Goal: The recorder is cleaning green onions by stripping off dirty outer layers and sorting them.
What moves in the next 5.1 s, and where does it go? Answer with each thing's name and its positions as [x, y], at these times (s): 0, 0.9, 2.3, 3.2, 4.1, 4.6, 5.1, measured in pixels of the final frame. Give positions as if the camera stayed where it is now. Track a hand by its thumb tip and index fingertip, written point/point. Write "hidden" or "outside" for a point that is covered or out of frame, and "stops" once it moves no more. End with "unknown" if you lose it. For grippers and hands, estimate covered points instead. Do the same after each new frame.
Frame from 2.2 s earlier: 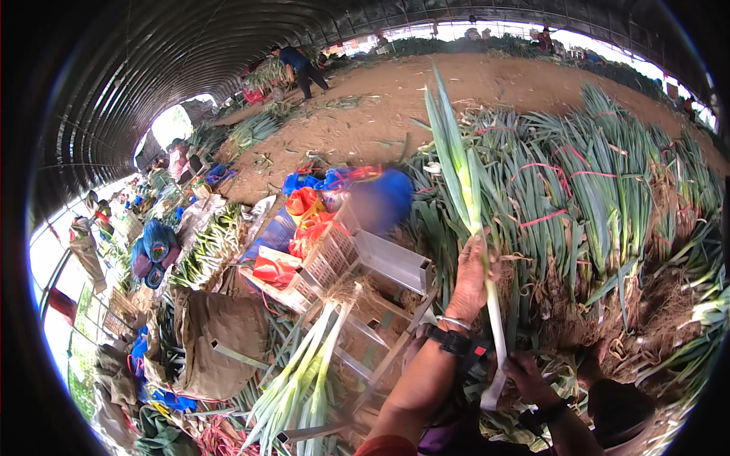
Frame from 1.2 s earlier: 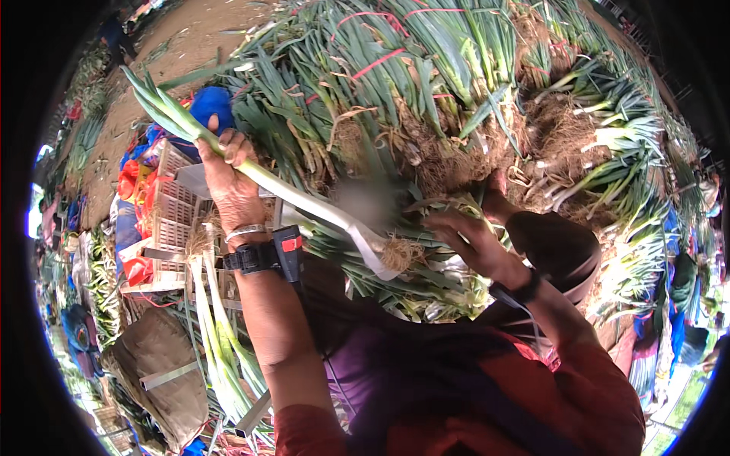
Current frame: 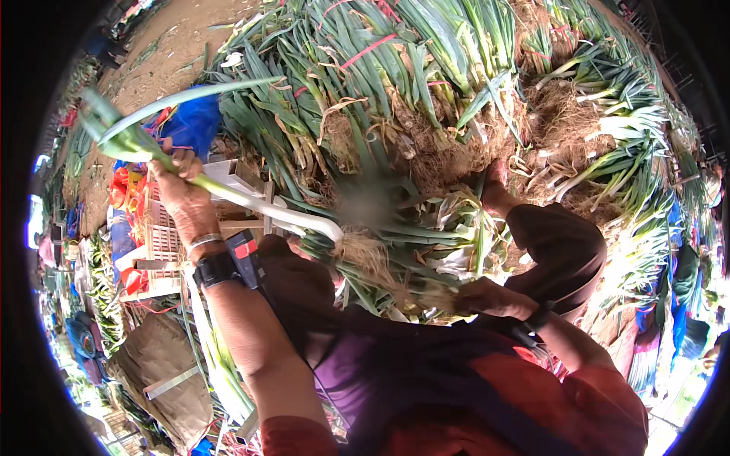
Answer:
green onion with curved white stalk: [200, 179] [242, 147] hidden hidden hidden hidden hidden
slender green onion with thin drooping leaves: hidden hidden [360, 111] [323, 113] [313, 128] [338, 103] [336, 77]
left hand: [157, 154]/[180, 137] [226, 137]/[239, 129] [183, 193]/[189, 174] [215, 189]/[228, 179] [315, 127]/[320, 122] [322, 133]/[336, 134] [302, 127]/[306, 126]
right hand: [456, 294]/[450, 293] [427, 245]/[416, 224] [386, 157]/[385, 155] [359, 152]/[351, 149] [394, 261]/[400, 250] [389, 209]/[388, 219] [391, 201]/[394, 204]

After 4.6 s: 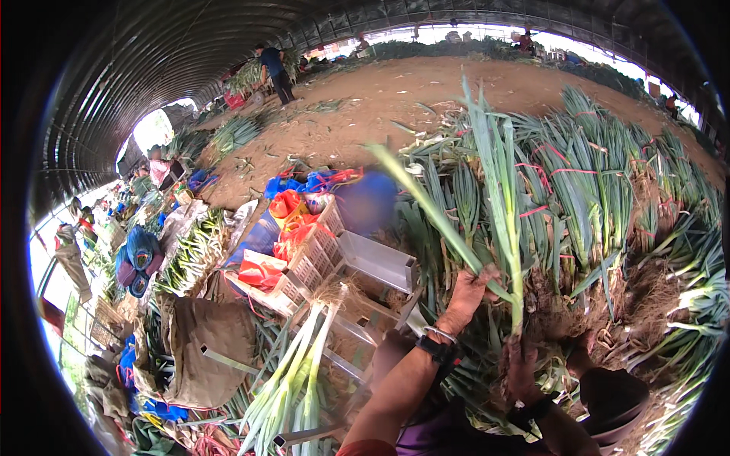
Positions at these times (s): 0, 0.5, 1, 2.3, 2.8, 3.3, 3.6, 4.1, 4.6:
slender green onion with thin drooping leaves: [513, 256] [517, 239] [469, 258] [471, 260] [468, 263] [469, 267] [480, 270] [453, 274] [411, 264]
left hand: [495, 272]/[500, 276] [485, 263]/[483, 262] [454, 247]/[460, 239] [448, 238]/[466, 230] [446, 238]/[454, 230] [447, 239]/[450, 235] [463, 243]/[471, 235] [433, 233]/[436, 228] [378, 222]/[392, 221]
right hand: [514, 338]/[508, 345] [518, 333]/[518, 336] [499, 329]/[501, 321] [508, 390]/[508, 389] [487, 317]/[488, 305] [481, 349]/[485, 341] [531, 293]/[527, 290] [503, 386]/[504, 365] [515, 384]/[526, 353]

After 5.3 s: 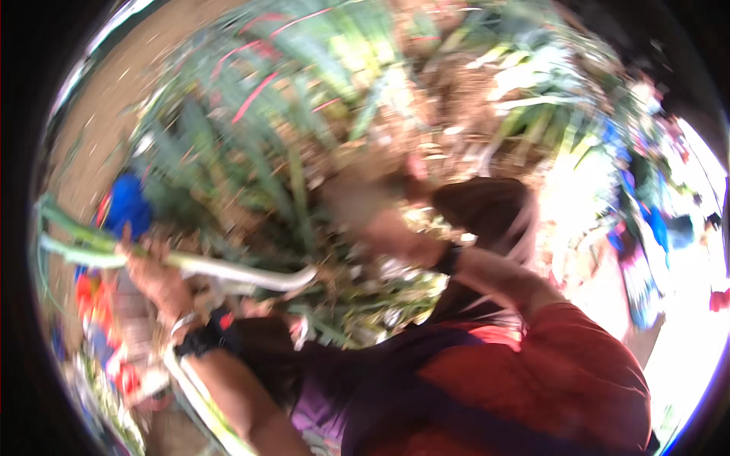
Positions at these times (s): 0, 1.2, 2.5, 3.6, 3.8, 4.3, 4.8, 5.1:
large green onion with long straight white stalk: hidden [231, 185] [231, 224] [166, 249] [179, 230] [176, 174] [165, 207] [170, 187]
left hand: [117, 245]/[127, 225] [142, 257]/[148, 242] [194, 234]/[201, 230] [124, 246]/[139, 228] [143, 229]/[155, 208] [295, 261]/[292, 248] [170, 210]/[159, 193] [174, 204]/[152, 197]
right hand: [364, 244]/[358, 237] [329, 176]/[330, 176] [295, 280]/[306, 285] [375, 263]/[364, 245] [309, 274]/[302, 264] [284, 248]/[283, 240] [288, 305]/[287, 294] [286, 289]/[287, 279]

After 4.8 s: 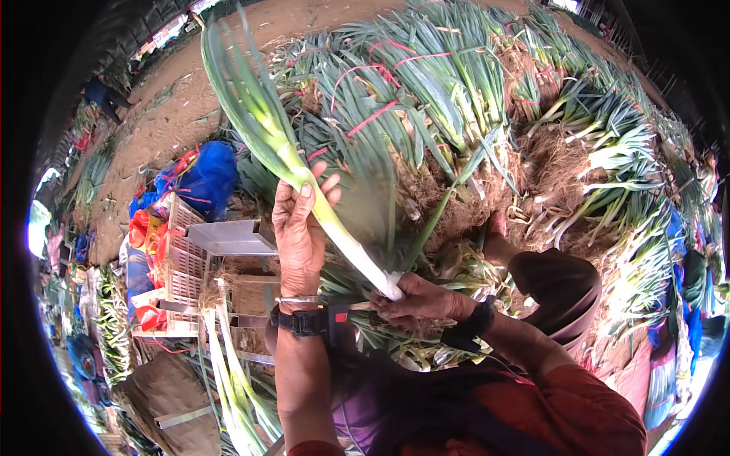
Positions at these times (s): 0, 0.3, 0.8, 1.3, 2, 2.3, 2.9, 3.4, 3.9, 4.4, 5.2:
large green onion with long straight white stalk: [306, 185] [316, 170] [338, 124] [307, 152] [312, 130] [260, 150] [307, 154] [204, 222] [238, 214] [261, 221] [315, 208]
left hand: [310, 190]/[300, 170] [319, 186]/[297, 171] [340, 209]/[345, 202] [328, 187]/[339, 174] [356, 222]/[359, 204] [277, 188]/[299, 170] [303, 179]/[331, 171] [182, 224]/[209, 195] [202, 209]/[233, 179] [214, 205]/[230, 180] [297, 200]/[317, 176]
right hand: [379, 310]/[380, 301] [379, 297]/[383, 288] [386, 268]/[386, 249] [394, 271]/[391, 262] [376, 273]/[375, 257] [371, 278]/[370, 265] [385, 262]/[378, 241] [457, 317]/[460, 302] [359, 268]/[358, 256] [335, 269]/[338, 265] [352, 254]/[351, 236]

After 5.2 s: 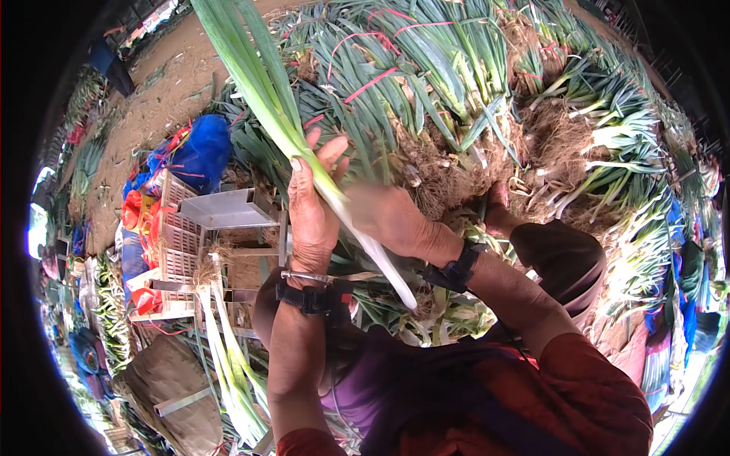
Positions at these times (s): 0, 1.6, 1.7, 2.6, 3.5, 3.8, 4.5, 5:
large green onion with long straight white stalk: [314, 169] [353, 128] [353, 125] [277, 192] [218, 212] [196, 228] [314, 156] [153, 331]
left hand: [294, 159]/[316, 135] [392, 220]/[388, 227] [379, 211]/[379, 223] [242, 164]/[273, 154] [173, 198]/[190, 194] [165, 203]/[176, 200] [276, 155]/[298, 149] [135, 331]/[139, 320]
right hand: [353, 218]/[352, 199] [409, 196]/[404, 178] [414, 196]/[409, 178] [435, 241]/[439, 222] [393, 220]/[396, 204] [458, 270]/[454, 264] [403, 279]/[402, 273] [403, 286]/[401, 280]

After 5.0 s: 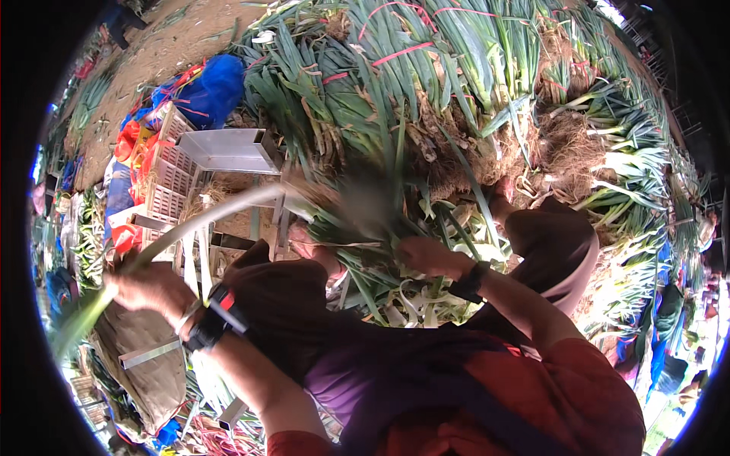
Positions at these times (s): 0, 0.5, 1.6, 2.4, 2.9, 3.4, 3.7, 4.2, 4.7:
large green onion with long straight white stalk: [128, 271] [202, 319] [198, 305] stops
thick green onion with broad fanned leaves: hidden hidden [332, 126] [358, 155] [397, 89] [392, 102] [381, 95] [381, 94] [402, 93]
left hand: [108, 268]/[114, 256] [229, 343]/[226, 332] [304, 328]/[280, 311] [245, 308]/[236, 291] [382, 108]/[383, 110] [381, 119]/[386, 110] [365, 120]/[368, 105] [378, 154]/[382, 140] [360, 103]/[352, 90]
right hand: [402, 259]/[400, 253] [400, 309]/[399, 308] [350, 156]/[356, 150] [375, 221]/[379, 232] [405, 223]/[409, 228] [402, 224]/[409, 223] [415, 243]/[416, 247] [412, 242]/[412, 242] [411, 222]/[416, 214]

